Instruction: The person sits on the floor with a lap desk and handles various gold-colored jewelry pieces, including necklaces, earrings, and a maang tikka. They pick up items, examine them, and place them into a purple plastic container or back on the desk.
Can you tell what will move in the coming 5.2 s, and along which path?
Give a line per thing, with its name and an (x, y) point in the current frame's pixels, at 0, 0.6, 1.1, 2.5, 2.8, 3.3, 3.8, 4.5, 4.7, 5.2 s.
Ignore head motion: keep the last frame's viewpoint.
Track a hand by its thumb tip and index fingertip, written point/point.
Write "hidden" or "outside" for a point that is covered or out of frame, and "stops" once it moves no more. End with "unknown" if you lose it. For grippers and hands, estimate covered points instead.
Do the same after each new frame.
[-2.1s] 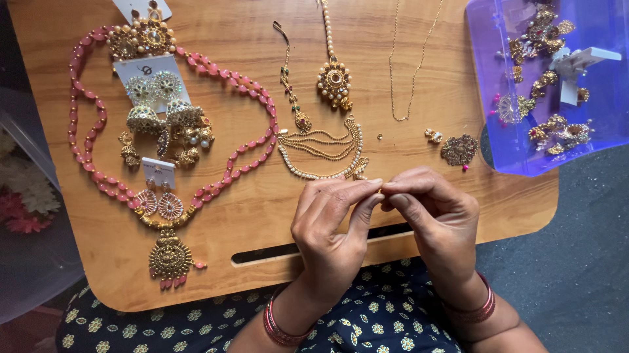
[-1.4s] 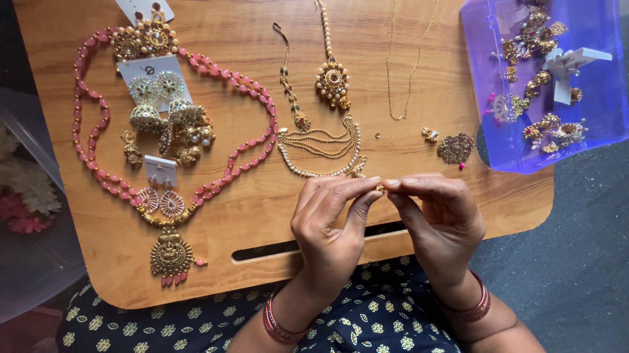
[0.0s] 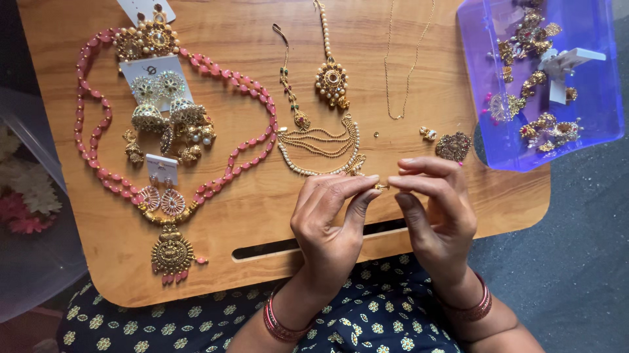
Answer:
small gold earring: (380, 186) (381, 186) (382, 186) (381, 186) (381, 185) (383, 186) (393, 164) (385, 164) stops
tiny gold earring back: (376, 134) (376, 134) (376, 134) (376, 134) (376, 134) (376, 134) (376, 134) (376, 134) (379, 139) (385, 151)
left hand: (378, 190)/(371, 178) (379, 190)/(371, 176) (380, 189)/(372, 176) (379, 189)/(373, 176) (380, 189)/(373, 177) (378, 190)/(374, 176) (368, 183)/(366, 170) (360, 178)/(358, 171) stops
right hand: (395, 194)/(395, 180) (401, 195)/(397, 181) (400, 198)/(396, 183) (397, 196)/(394, 181) (399, 198)/(396, 180) (382, 188)/(390, 174) (402, 166)/(405, 156) (385, 135)/(388, 130) (379, 134)/(382, 126) (391, 148)/(394, 141)

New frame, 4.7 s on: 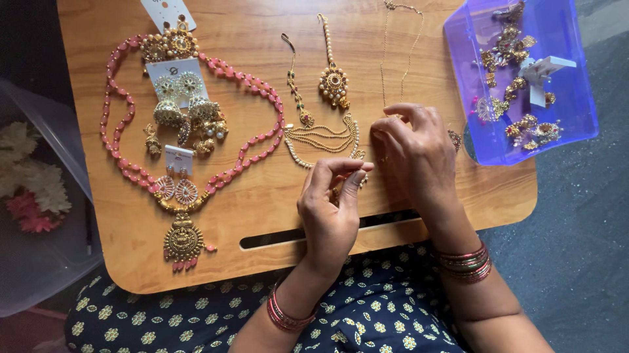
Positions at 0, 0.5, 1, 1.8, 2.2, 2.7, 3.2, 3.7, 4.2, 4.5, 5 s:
tiny gold earring back: (379, 137) (385, 147) (375, 166) hidden hidden hidden hidden hidden hidden hidden hidden
right hand: (379, 134)/(381, 127) (390, 146)/(393, 139) (381, 170)/(383, 159) (376, 171)/(383, 163) (378, 170)/(384, 162) (378, 177)/(387, 163) (377, 182)/(388, 165) (378, 177)/(391, 161) (375, 178)/(382, 168) stops

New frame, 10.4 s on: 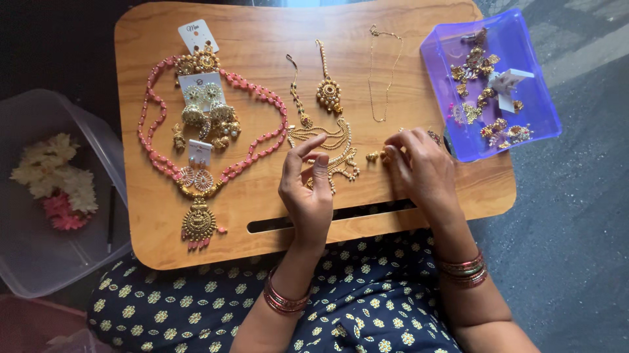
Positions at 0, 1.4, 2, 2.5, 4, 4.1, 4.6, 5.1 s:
gold jhumka bell earring: hidden hidden (445, 97) (363, 162) (371, 135) (368, 138) (362, 140) (347, 149)
gold jhumka bell earring: hidden hidden hidden (357, 161) (320, 158) hidden hidden hidden
left hand: (325, 153)/(321, 138) (329, 152)/(326, 140) (355, 159)/(347, 138) (359, 164)/(358, 154) (321, 160)/(326, 147) (320, 161)/(323, 149) stops
right hand: (388, 147)/(392, 144) (479, 79)/(499, 66) (455, 104)/(449, 89) (373, 159)/(358, 159) (381, 140)/(370, 126) (377, 142)/(362, 126) (362, 146)/(348, 139) (353, 152)/(354, 134)

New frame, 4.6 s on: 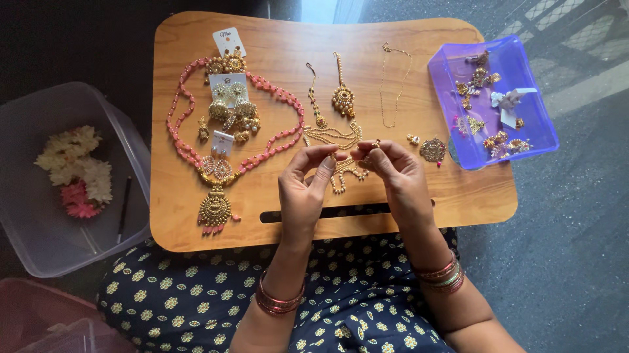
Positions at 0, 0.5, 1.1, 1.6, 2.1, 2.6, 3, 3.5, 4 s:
gold jhumka bell earring: (374, 145) (360, 153) (364, 157) (359, 152) (359, 126) (344, 55) (344, 61) (339, 63) (348, 53)
gold jhumka bell earring: hidden hidden hidden (331, 170) (327, 136) (326, 55) (322, 57) (324, 57) hidden
left hand: (333, 158)/(335, 148) (332, 158)/(336, 148) (328, 161)/(336, 151) (327, 154)/(334, 150) (322, 121)/(325, 114) (283, 24)/(330, 26) (283, 34)/(326, 31) (289, 33)/(325, 29) (328, 43)/(334, 24)
right hand: (374, 150)/(362, 144) (366, 155)/(367, 140) (375, 148)/(368, 139) (373, 152)/(368, 140) (373, 122)/(365, 118) (361, 44)/(349, 41) (353, 42)/(344, 42) (352, 45)/(343, 43) (356, 40)/(348, 37)

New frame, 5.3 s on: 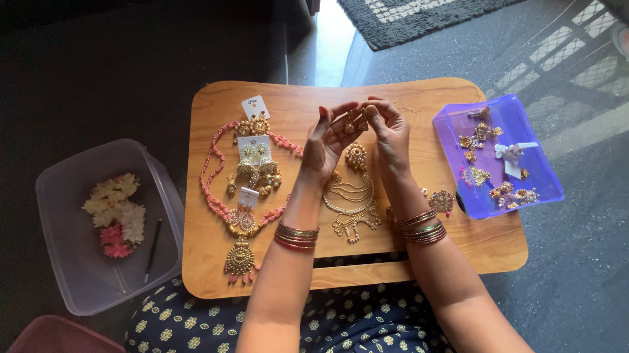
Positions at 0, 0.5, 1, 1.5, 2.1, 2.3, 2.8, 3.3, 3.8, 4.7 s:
gold jhumka bell earring: (350, 126) (351, 125) (350, 125) (347, 128) (347, 124) (346, 129) (346, 127) (349, 130) (344, 131) (335, 135)
left hand: (320, 107)/(353, 104) (316, 107)/(354, 104) (318, 107)/(352, 102) (342, 119)/(347, 107) (326, 110)/(347, 108) (324, 109)/(351, 105) (325, 109)/(351, 108) (342, 120)/(353, 109) (351, 126)/(354, 115) (364, 127)/(362, 119)
right hand: (371, 110)/(368, 107) (372, 109)/(369, 104) (371, 111)/(364, 107) (368, 114)/(362, 111) (368, 111)/(360, 111) (370, 111)/(361, 112) (369, 111)/(359, 112) (369, 113)/(361, 113) (364, 115)/(360, 114) (368, 116)/(371, 121)

